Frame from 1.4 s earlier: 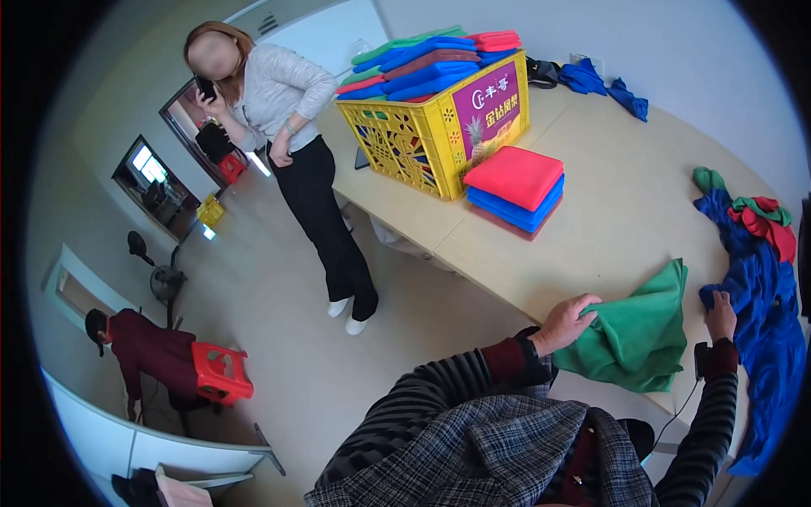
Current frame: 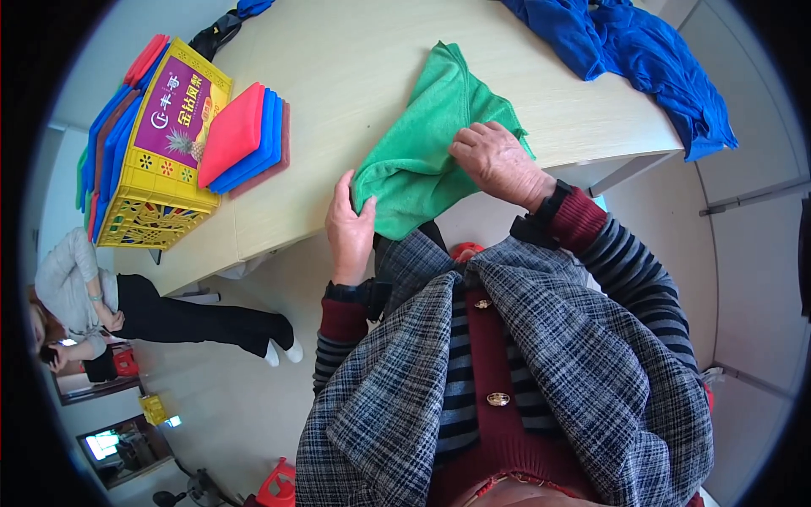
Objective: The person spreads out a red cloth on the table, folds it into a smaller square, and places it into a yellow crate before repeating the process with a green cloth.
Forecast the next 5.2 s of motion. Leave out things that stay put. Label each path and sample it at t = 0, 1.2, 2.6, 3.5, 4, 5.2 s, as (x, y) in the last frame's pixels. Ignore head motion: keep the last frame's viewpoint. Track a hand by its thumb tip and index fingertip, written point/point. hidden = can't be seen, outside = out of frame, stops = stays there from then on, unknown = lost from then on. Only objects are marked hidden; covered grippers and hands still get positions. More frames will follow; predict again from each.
green cloth: (431, 142) (457, 109) (433, 130) (422, 124) (414, 113) (431, 113)
left hand: (367, 192)/(353, 177) (216, 99)/(221, 92) (371, 212)/(370, 206) (525, 172)/(522, 154) (493, 127)/(489, 128) (484, 131)/(482, 132)
right hand: (464, 163)/(458, 149) (623, 12)/(610, 11) (550, 170)/(549, 170) (547, 144)/(545, 130) (510, 125)/(506, 105) (503, 124)/(501, 114)

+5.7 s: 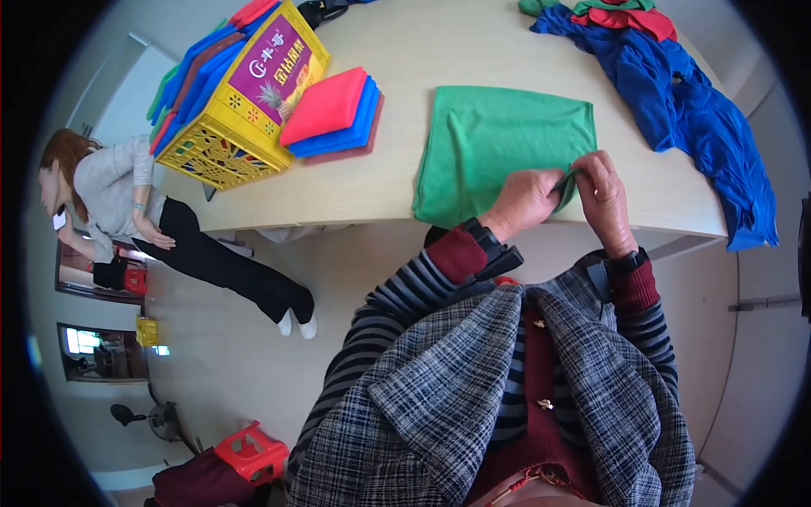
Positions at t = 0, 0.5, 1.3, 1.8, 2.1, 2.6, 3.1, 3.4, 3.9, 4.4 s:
green cloth: (502, 146) (511, 144) (508, 150) (511, 154) (513, 152) (510, 143) (508, 90) (518, 54) (516, 140) (500, 141)
left hand: (559, 189)/(559, 187) (426, 194)/(428, 188) (414, 180)/(411, 174) (426, 220)/(425, 209) (426, 216)/(427, 206) (328, 72)/(328, 61) (354, 22)/(357, 17) (364, 69)/(364, 62) (415, 201)/(417, 192) (447, 197)/(438, 195)
right hand: (584, 175)/(577, 164) (608, 172)/(603, 162) (612, 175)/(608, 166) (614, 175)/(610, 167) (618, 169)/(614, 160) (686, 82)/(673, 72) (649, 31)/(642, 29) (643, 60)/(639, 54) (610, 202)/(606, 196) (573, 195)/(572, 183)

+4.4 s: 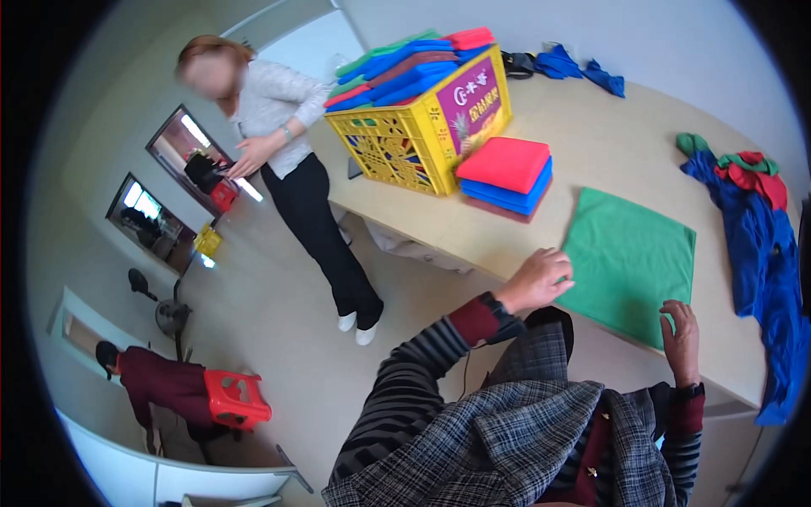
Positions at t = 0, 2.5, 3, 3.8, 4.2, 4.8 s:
left hand: (570, 285)/(564, 279) (603, 275)/(597, 246) (602, 276)/(596, 246) (602, 274)/(597, 244) (605, 278)/(600, 248) (583, 274)/(586, 245)

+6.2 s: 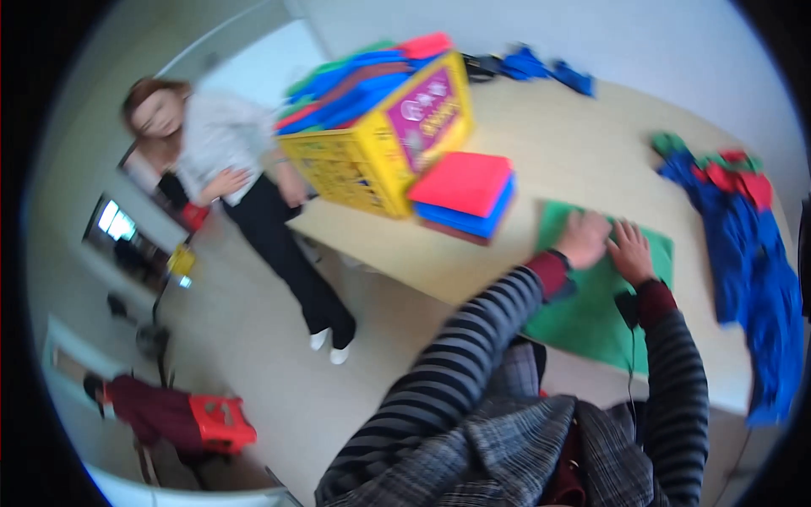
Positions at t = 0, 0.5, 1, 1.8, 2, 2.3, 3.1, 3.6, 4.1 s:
left hand: (603, 244)/(606, 226) (573, 221)/(564, 200) unknown
right hand: (609, 243)/(617, 221) (615, 227)/(623, 208) unknown

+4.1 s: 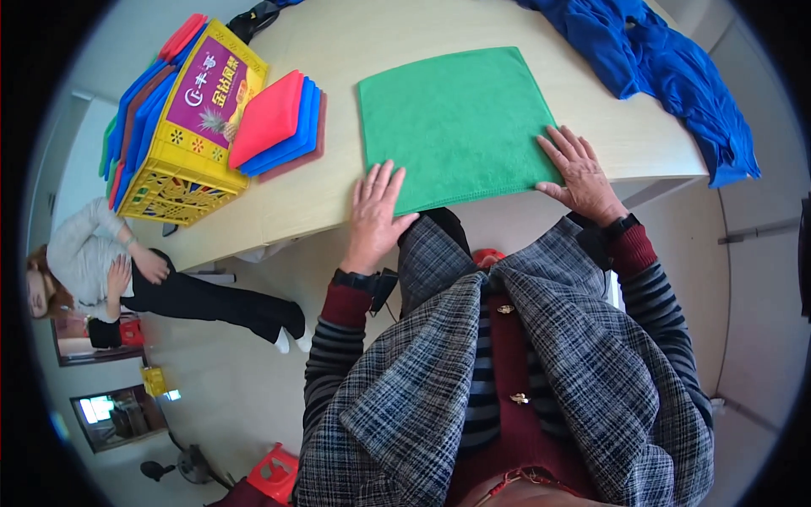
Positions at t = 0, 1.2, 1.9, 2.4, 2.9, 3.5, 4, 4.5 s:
left hand: (413, 214)/(402, 169) (366, 119)/(364, 122) (366, 170)/(347, 148) (364, 183)/(353, 161) (366, 188)/(354, 168) (393, 166)/(383, 141) (409, 163)/(391, 137) (460, 166)/(446, 133)
right hand: (547, 174)/(545, 136) (518, 83)/(521, 90) (552, 133)/(548, 112) (555, 142)/(541, 125) (560, 144)/(546, 132) (522, 128)/(519, 107) (506, 129)/(513, 102) (513, 127)/(517, 99)

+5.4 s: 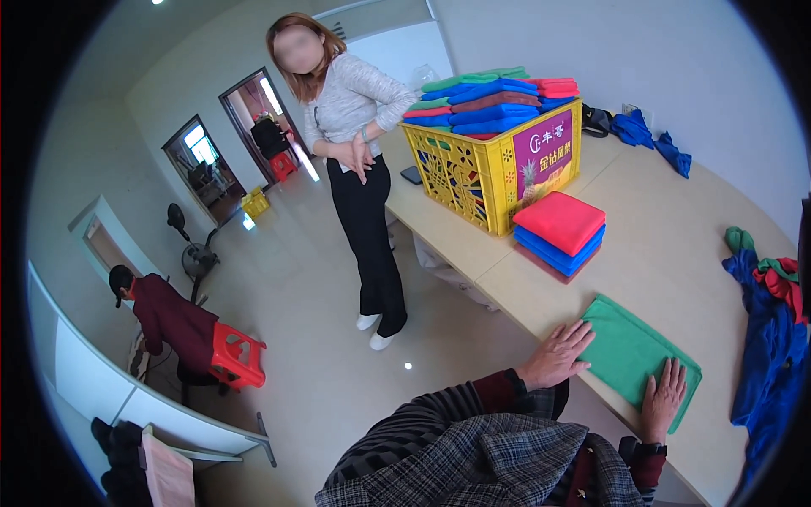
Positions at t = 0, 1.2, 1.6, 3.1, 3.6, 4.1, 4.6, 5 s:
left hand: (586, 366)/(592, 332) (616, 358)/(625, 333) unknown
right hand: (655, 380)/(672, 361) (662, 391)/(676, 371) (671, 399)/(686, 381) unknown

